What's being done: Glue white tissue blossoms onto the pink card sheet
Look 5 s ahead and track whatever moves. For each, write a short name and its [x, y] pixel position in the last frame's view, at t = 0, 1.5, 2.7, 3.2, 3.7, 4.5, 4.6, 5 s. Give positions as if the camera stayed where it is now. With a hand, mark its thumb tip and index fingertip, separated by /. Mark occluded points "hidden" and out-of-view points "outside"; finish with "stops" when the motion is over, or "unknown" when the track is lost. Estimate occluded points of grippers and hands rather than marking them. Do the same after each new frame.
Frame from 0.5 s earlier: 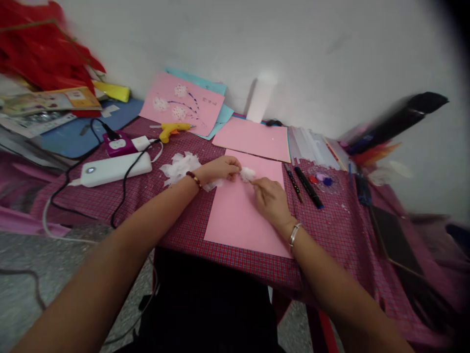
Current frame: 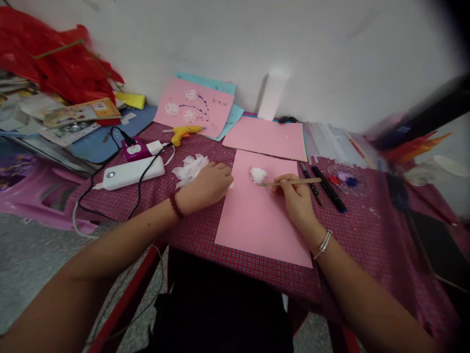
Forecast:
thin wooden-handled craft tool: [292, 182] [290, 183] [259, 189] [300, 182] [296, 179] [313, 175] [302, 173] [293, 175]
small white tissue piece: [230, 184] [254, 179] [248, 174] [248, 174] [262, 179] [271, 175] [271, 174] [273, 181]
left hand: [227, 186]/[226, 187] [246, 179]/[246, 181] [246, 176]/[246, 177] [244, 176]/[244, 175] [258, 185]/[259, 181] [267, 183]/[270, 177] [269, 182]/[269, 177] [269, 184]/[267, 184]
right hand: [281, 179]/[276, 182] [278, 180]/[272, 179] [262, 200]/[254, 197] [289, 178]/[284, 182] [284, 174]/[280, 177] [302, 172]/[293, 181] [292, 175]/[286, 178] [275, 184]/[279, 186]

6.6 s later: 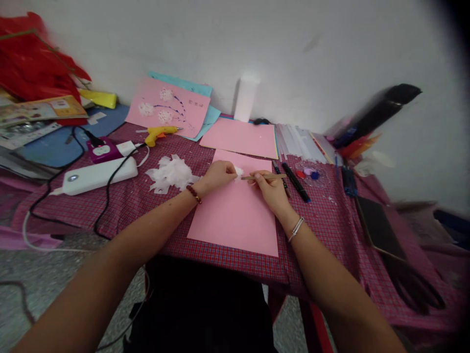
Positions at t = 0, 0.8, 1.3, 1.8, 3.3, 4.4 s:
thin wooden-handled craft tool: [264, 176] [275, 175] [266, 175] [266, 180] hidden [260, 177]
yellow hot glue gun: [159, 132] [159, 132] [159, 132] [159, 132] [266, 192] [257, 189]
right hand: [255, 174]/[250, 175] [268, 170]/[263, 174] [263, 171]/[257, 172] [264, 179]/[257, 176] unknown

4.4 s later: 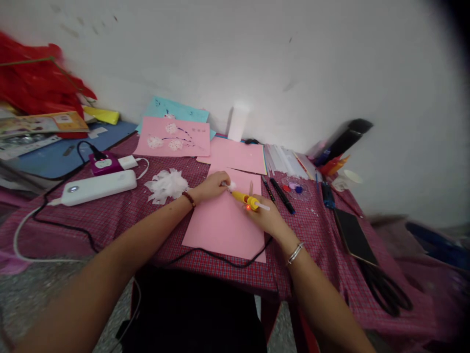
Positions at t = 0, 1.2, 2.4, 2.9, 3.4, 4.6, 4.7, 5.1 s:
yellow hot glue gun: [248, 201] [237, 207] [224, 151] [177, 124] [194, 149] stops
left hand: [225, 186]/[228, 186] [224, 186]/[228, 185] [225, 178]/[226, 179] [167, 139]/[160, 146] [194, 157]/[190, 160] [224, 193]/[223, 197] [224, 192]/[224, 196] [225, 191]/[226, 192]
right hand: [246, 207]/[247, 207] [247, 211]/[245, 211] [218, 161]/[215, 156] [254, 191]/[254, 190] [258, 197]/[254, 192] [256, 188]/[252, 193] [254, 188]/[251, 194] [249, 190]/[246, 196]

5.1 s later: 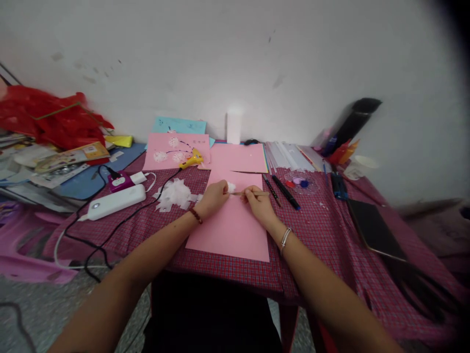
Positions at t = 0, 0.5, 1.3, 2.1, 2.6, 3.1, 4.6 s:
small white tissue piece: hidden [202, 199] [201, 199] [228, 191] [229, 190] [227, 190] hidden
left hand: [225, 194]/[227, 194] [203, 175]/[201, 181] [198, 199]/[198, 201] [223, 193]/[227, 195] [222, 193]/[227, 192] [220, 192]/[225, 190] [212, 192]/[215, 194]

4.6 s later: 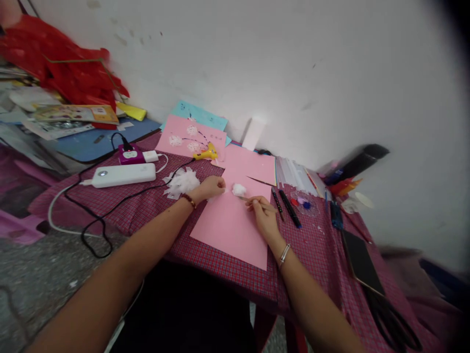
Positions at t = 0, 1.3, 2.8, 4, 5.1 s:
left hand: [222, 190]/[224, 192] [230, 191]/[235, 192] [214, 178]/[215, 180] [221, 196]/[223, 197] [221, 199]/[223, 201]

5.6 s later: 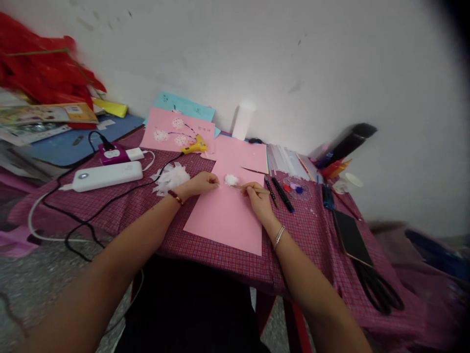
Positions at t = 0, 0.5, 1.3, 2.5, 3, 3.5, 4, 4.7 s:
thin wooden-handled craft tool: [253, 189] [254, 189] [259, 190] [259, 190] [247, 192] [234, 194] [267, 188] [265, 182]
left hand: [215, 187]/[217, 189] [227, 189]/[227, 191] [222, 190]/[225, 185] [225, 183]/[227, 184] [226, 183]/[228, 183] [223, 180]/[224, 181] [209, 147]/[210, 154] [235, 173]/[236, 177]
right hand: [248, 187]/[244, 189] [249, 185]/[244, 186] [253, 188]/[249, 189] [252, 188]/[247, 189] [244, 190]/[238, 192] [233, 205]/[226, 202] [264, 183]/[258, 187] [261, 179]/[256, 182]

